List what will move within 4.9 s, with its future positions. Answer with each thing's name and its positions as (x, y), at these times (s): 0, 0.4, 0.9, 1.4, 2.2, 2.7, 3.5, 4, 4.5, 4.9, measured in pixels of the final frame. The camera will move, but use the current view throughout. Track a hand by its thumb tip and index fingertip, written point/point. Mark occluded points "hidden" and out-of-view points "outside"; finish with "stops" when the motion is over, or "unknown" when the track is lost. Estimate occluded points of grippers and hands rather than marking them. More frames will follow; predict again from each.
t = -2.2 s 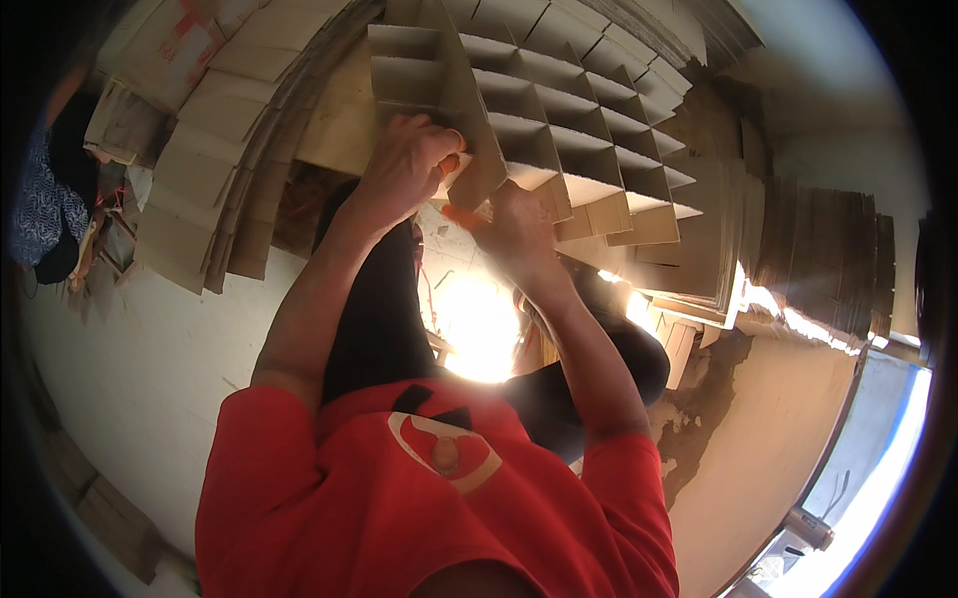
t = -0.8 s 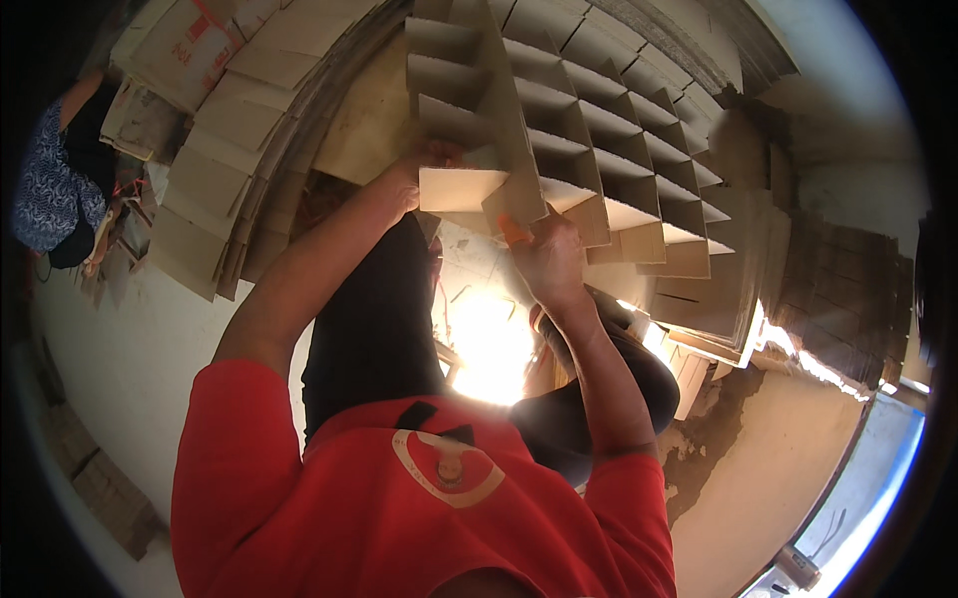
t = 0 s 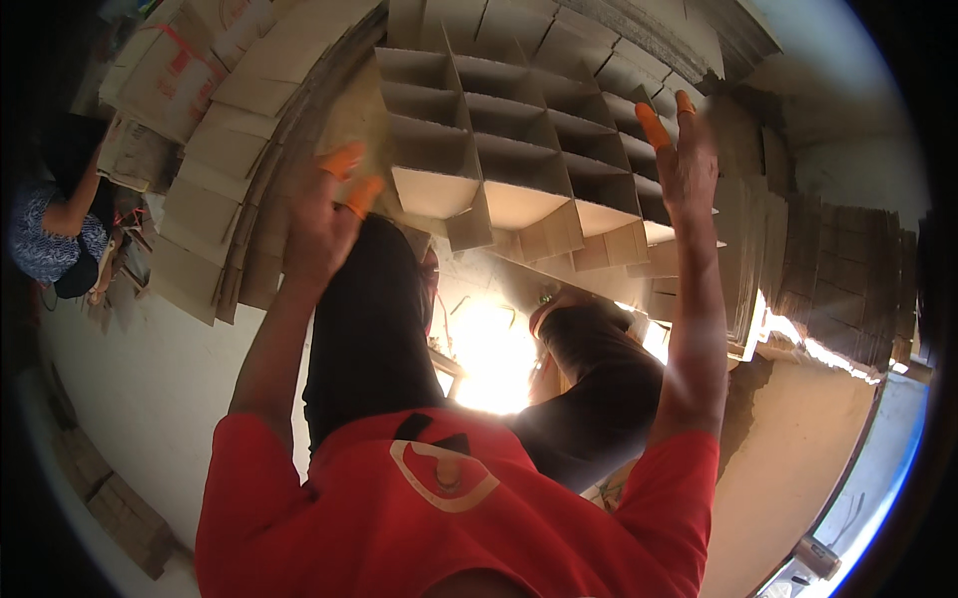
cardboard divider grid: (531, 157) (513, 165) (486, 184) (475, 187) (228, 151) (237, 144) (264, 98) stops
short slotted cardboard sheet: hidden hidden (707, 254) (707, 254) (707, 254) (713, 258) (808, 132) (777, 137) (771, 155) (770, 171)
long slotted cardboard strip: hidden hidden hidden hidden (541, 62) (541, 62) (543, 68) (538, 73) (512, 108) (517, 114)
left hand: (373, 187)/(360, 150) (438, 154)/(480, 86) (429, 145)/(458, 106) (439, 142)/(459, 124) (244, 164)/(247, 138) (243, 180)/(244, 166) (587, 80)/(606, 47) (598, 66)/(617, 67) (599, 121)/(609, 127) (614, 140)/(625, 145)
right hand: (645, 111)/(680, 102) (610, 150)/(649, 122) (560, 234)/(574, 193) (568, 217)/(588, 209) (720, 285)/(751, 274) (715, 287)/(740, 275) (757, 202)/(782, 195) (739, 200)/(773, 194) (724, 207)/(760, 194) (718, 211)/(755, 199)

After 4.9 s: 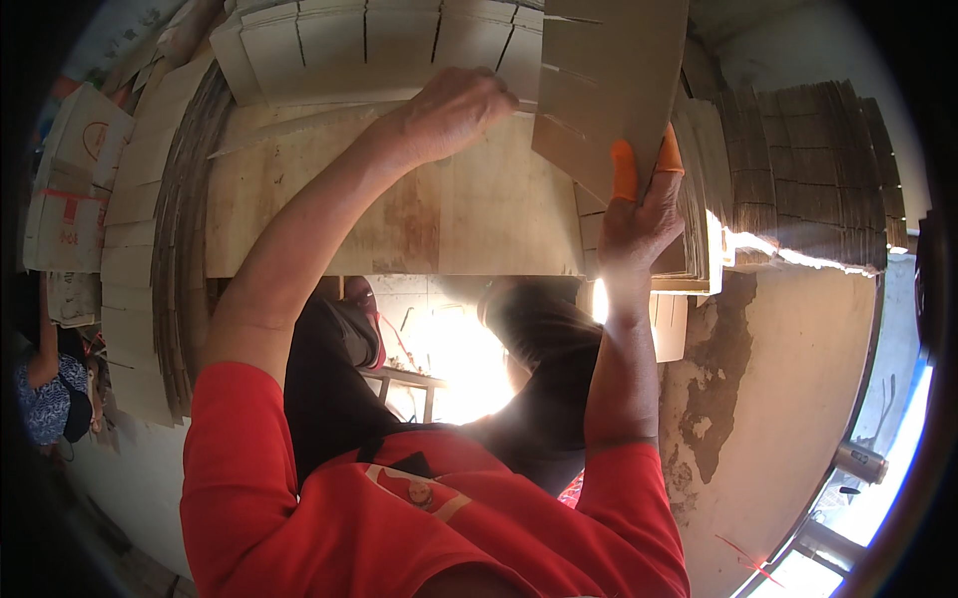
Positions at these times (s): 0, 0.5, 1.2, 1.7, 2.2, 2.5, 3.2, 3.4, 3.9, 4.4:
short slotted cardboard sheet: (611, 82) (578, 79) (560, 31) (584, 43) (619, 85) (620, 99) (644, 114) (650, 117) (661, 123) (632, 118)
long slotted cardboard strip: (382, 117) (411, 153) (454, 204) (452, 219) (456, 225) (456, 233) (458, 231) (458, 236) (467, 228) (470, 236)
long slotted cardboard strip: (389, 57) (389, 57) (390, 59) (381, 96) (407, 107) (410, 128) (416, 118) (416, 107) (418, 108) (416, 139)
left hand: (480, 109)/(495, 109) (521, 174)/(533, 157) (448, 31)/(468, 17) (461, 67)/(474, 66) (504, 100)/(516, 99) (508, 117)/(524, 113) (509, 107)/(526, 103) (501, 94)/(522, 91) (522, 93)/(536, 91) (536, 130)/(552, 131)
right hand: (621, 149)/(662, 121) (580, 169)/(604, 124) (582, 168)/(628, 116) (600, 183)/(646, 133) (599, 215)/(639, 160) (599, 233)/(634, 173) (602, 233)/(639, 176) (606, 224)/(645, 177) (612, 234)/(650, 175) (609, 214)/(650, 159)

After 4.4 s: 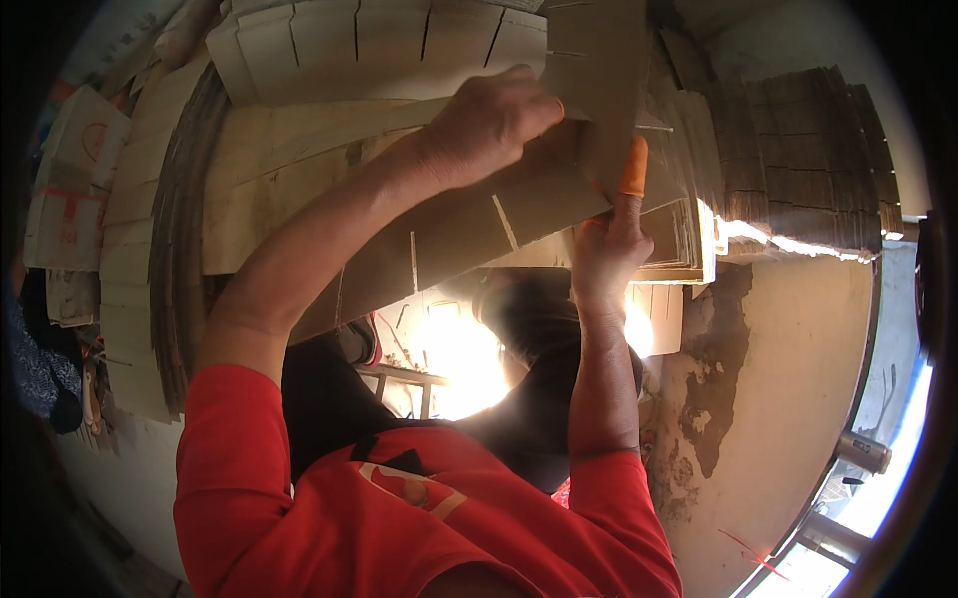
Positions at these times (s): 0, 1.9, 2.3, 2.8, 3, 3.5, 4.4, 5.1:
short slotted cardboard sheet: (596, 87) (574, 57) (571, 51) (565, 70) (564, 73) (563, 76) (546, 81) (548, 88)
long slotted cardboard strip: (461, 229) (440, 250) (439, 249) (438, 239) (437, 238) (436, 236) (427, 244) (431, 248)
long slotted cardboard strip: (404, 132) (426, 161) (422, 163) (426, 170) (425, 170) (428, 180) (418, 194) (420, 196)
long slotted cardboard strip: (382, 54) (395, 68) (384, 67) (383, 73) (388, 75) (427, 136) (419, 150) (421, 154)
long slotted cardboard strip: hidden hidden hidden hidden hidden (360, 48) (377, 68) (376, 73)
left hand: (522, 121)/(538, 121) (437, 23)/(451, 10) (437, 38)/(441, 36) (464, 63)/(470, 66) (484, 68)/(485, 69) (483, 59)/(472, 34) (452, 36)/(458, 35) (458, 50)/(464, 49)
right hand: (597, 202)/(635, 146) (579, 189)/(620, 136) (578, 192)/(618, 137) (580, 208)/(611, 138) (578, 215)/(607, 141) (575, 218)/(604, 146) (567, 212)/(590, 145) (572, 227)/(589, 156)

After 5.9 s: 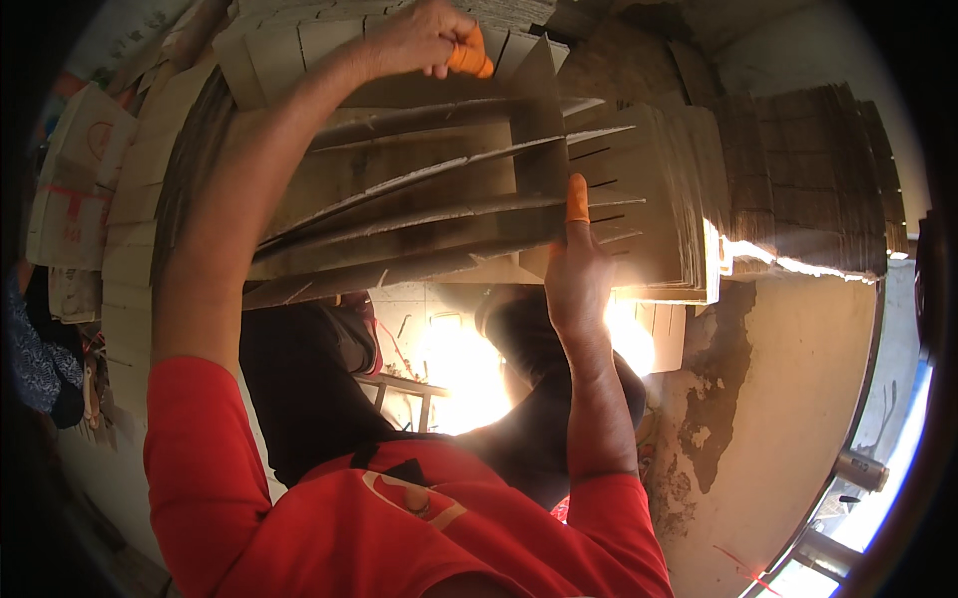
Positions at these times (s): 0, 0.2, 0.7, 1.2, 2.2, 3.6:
short slotted cardboard sheet: (540, 142) (544, 142) (539, 141) (554, 149) (562, 170) (581, 190)
long slotted cardboard strip: (427, 266) (429, 263) (425, 265) (390, 249) (396, 267) (421, 262)
long slotted cardboard strip: (422, 221) (425, 215) (421, 219) (389, 204) (398, 216) (406, 208)
long slotted cardboard strip: (419, 175) (422, 173) (415, 170) (382, 159) (392, 169) (399, 156)
long slotted cardboard strip: (412, 120) (417, 116) (409, 119) (370, 112) (367, 121) (386, 110)
short slotted cardboard sheet: (629, 197) (629, 197) (629, 197) (629, 197) (629, 197) (687, 151)
left hand: (477, 60)/(473, 58) (466, 44)/(463, 21) (453, 53)/(458, 35) (370, 590)/(373, 580) (344, 218)/(343, 192) (257, 204)/(249, 161)
right hand: (569, 251)/(582, 180) (569, 250)/(586, 179) (582, 238)/(578, 169) (585, 220)/(569, 157) (588, 224)/(585, 217) (715, 219)/(732, 221)

